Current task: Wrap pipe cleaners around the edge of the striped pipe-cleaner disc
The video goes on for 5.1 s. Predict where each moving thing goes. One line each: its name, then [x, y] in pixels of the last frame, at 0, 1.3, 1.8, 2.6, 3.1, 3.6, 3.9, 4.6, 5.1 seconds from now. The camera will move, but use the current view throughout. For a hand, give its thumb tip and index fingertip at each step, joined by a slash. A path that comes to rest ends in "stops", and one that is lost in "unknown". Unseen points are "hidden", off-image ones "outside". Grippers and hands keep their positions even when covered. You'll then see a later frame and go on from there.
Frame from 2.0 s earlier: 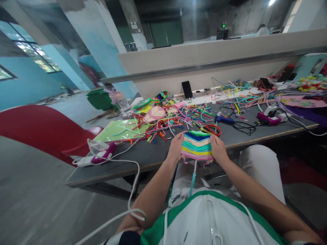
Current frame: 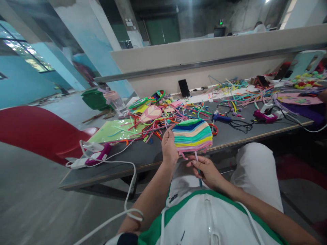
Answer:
striped pipe-cleaner disc with handle: [192, 135] [206, 131] [205, 131] [188, 139] [188, 140] [188, 140] [188, 140] [189, 142] [188, 142]
pink pipe cleaner: hidden hidden hidden [189, 120] [215, 157] [226, 147] [248, 138] [245, 142] [244, 141]
left hand: [172, 131]/[173, 125] [159, 129]/[159, 129] [156, 124]/[157, 125] [173, 135]/[176, 130] [196, 173]/[201, 175] [192, 171]/[196, 171] [190, 163]/[195, 165] [191, 156]/[193, 156] [192, 160]/[189, 157]
right hand: [193, 162]/[189, 158] [204, 153]/[201, 150] [204, 152]/[201, 150] [199, 151]/[191, 158] [208, 164]/[200, 158] [218, 150]/[214, 150] [249, 137]/[244, 137] [245, 140]/[240, 142] [245, 140]/[241, 142]

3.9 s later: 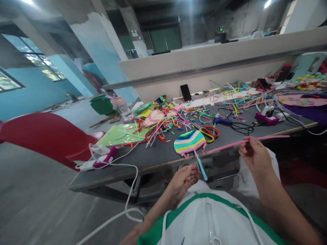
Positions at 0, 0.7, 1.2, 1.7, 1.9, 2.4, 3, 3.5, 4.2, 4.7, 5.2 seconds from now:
striped pipe-cleaner disc with handle: [190, 142] [191, 145] [190, 145] [196, 137] [196, 137] [194, 137] [188, 138] [183, 137] [176, 136] [177, 134] [186, 136]
pink pipe cleaner: [248, 141] [246, 144] [244, 144] [223, 151] [223, 150] [213, 154] [199, 156] [175, 162] [175, 157] [176, 157] [165, 161]
left hand: [192, 165]/[196, 167] [193, 158]/[194, 159] [193, 163]/[191, 160] [199, 159]/[197, 156] [199, 159]/[197, 156] [198, 158]/[196, 157] [191, 158]/[190, 156] unknown
right hand: [249, 139]/[244, 140] [245, 143]/[240, 144] [246, 143]/[241, 144] [230, 148]/[229, 149] [230, 149]/[228, 149] [220, 152]/[219, 153] [226, 149]/[226, 144] [176, 167]/[171, 160] [207, 169]/[200, 168] [211, 152]/[207, 147] [201, 159]/[196, 158]

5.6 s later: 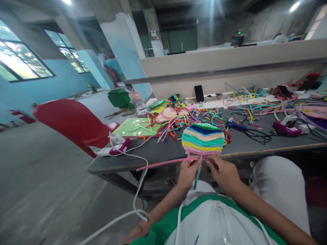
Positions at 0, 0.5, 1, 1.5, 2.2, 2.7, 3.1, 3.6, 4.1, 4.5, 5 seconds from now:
striped pipe-cleaner disc with handle: [203, 140] [204, 141] [203, 142] [204, 141] [199, 142] [199, 145] [199, 145] [199, 145] [200, 146] stops
pink pipe cleaner: [175, 161] [171, 159] [170, 166] [174, 159] [190, 157] [206, 157] [205, 158] [204, 158] [202, 160] [203, 162] [204, 163]
left hand: [201, 160]/[200, 159] [201, 161]/[201, 159] [203, 162]/[201, 160] [204, 162]/[202, 160] [200, 160]/[197, 158] [201, 158]/[201, 157] [191, 165]/[189, 172] [178, 158]/[178, 159] [179, 146]/[180, 147] [196, 141]/[199, 141] [198, 146]/[197, 137]
right hand: [210, 162]/[210, 160] [207, 163]/[207, 165] [207, 165]/[206, 164] [209, 167]/[206, 165] [222, 162]/[220, 162] [230, 154]/[228, 150] [228, 153]/[223, 151] [230, 149]/[227, 147] [225, 146]/[218, 145] [209, 142]/[206, 145] [204, 139]/[204, 145]

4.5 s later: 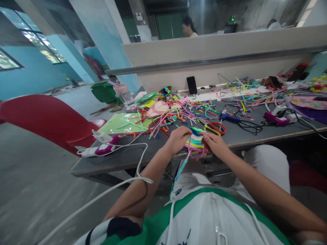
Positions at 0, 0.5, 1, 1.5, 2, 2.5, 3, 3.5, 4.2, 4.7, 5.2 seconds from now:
pink pipe cleaner: [197, 156] [198, 157] [196, 155] [198, 154] [197, 157] [198, 157] [198, 156] [198, 152] [193, 146] stops
left hand: [190, 135]/[193, 135] [192, 141]/[190, 132] [196, 160]/[195, 161] [199, 167]/[195, 163] [199, 157]/[195, 159] [199, 158]/[195, 160] [200, 156]/[196, 158] [201, 154]/[198, 155] [201, 156]/[198, 155] [201, 157]/[197, 156] [190, 158]/[190, 161]
right hand: [203, 136]/[200, 139] [197, 133]/[198, 139] [200, 129]/[199, 135] [203, 125]/[202, 130] [205, 126]/[204, 131] [208, 125]/[207, 130] [225, 141]/[223, 137] [203, 147]/[203, 149] [198, 149]/[199, 151] stops

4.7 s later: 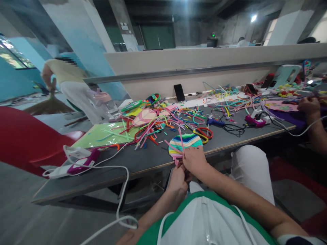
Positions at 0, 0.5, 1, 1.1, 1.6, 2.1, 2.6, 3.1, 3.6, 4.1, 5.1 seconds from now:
striped pipe-cleaner disc with handle: [185, 145] [185, 145] [187, 145] [186, 145] [186, 143] [186, 143] [186, 143] [187, 144] [193, 146] [195, 145] [192, 147]
pink pipe cleaner: [181, 154] [183, 153] [187, 151] [186, 151] [187, 154] [186, 154] [184, 155] [184, 155] [190, 162] [193, 161] [192, 164]
left hand: [190, 164]/[186, 163] [178, 166]/[179, 169] [184, 153]/[186, 155] [184, 154]/[186, 156] [182, 155]/[185, 156] [180, 156]/[183, 157] [173, 169]/[172, 168] [189, 169]/[189, 167] [190, 175]/[190, 171] [193, 164]/[191, 167] [192, 165]/[191, 167]
right hand: [185, 155]/[186, 156] [186, 153]/[187, 156] [187, 153]/[188, 153] [188, 153]/[189, 153] [192, 152]/[193, 154] [193, 152]/[193, 154] [203, 153]/[204, 150] [202, 154]/[202, 155] [205, 155]/[204, 156] [208, 154]/[206, 154] [207, 156]/[202, 157]

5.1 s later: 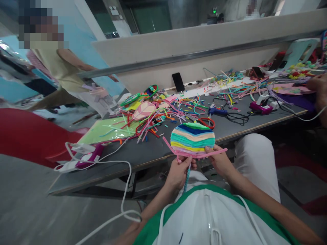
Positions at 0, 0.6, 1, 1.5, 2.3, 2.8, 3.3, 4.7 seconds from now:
striped pipe-cleaner disc with handle: [193, 139] [187, 138] [188, 138] [181, 135] [177, 125] [176, 100] [172, 97] [174, 99]
pink pipe cleaner: [193, 155] [186, 155] [188, 156] [185, 153] [182, 140] [180, 112] [176, 107] [178, 109]
left hand: [193, 157]/[192, 159] [189, 155]/[184, 161] [191, 155]/[190, 160] [185, 153]/[184, 158] [182, 139]/[181, 145] [180, 110]/[178, 116] [177, 103]/[176, 108] [180, 106]/[179, 109]
right hand: [207, 147]/[203, 148] [209, 151]/[210, 142] [200, 155]/[199, 155] [202, 150]/[201, 149] [200, 132]/[199, 131] [194, 104]/[195, 107] [185, 99]/[186, 97] [190, 99]/[189, 96]

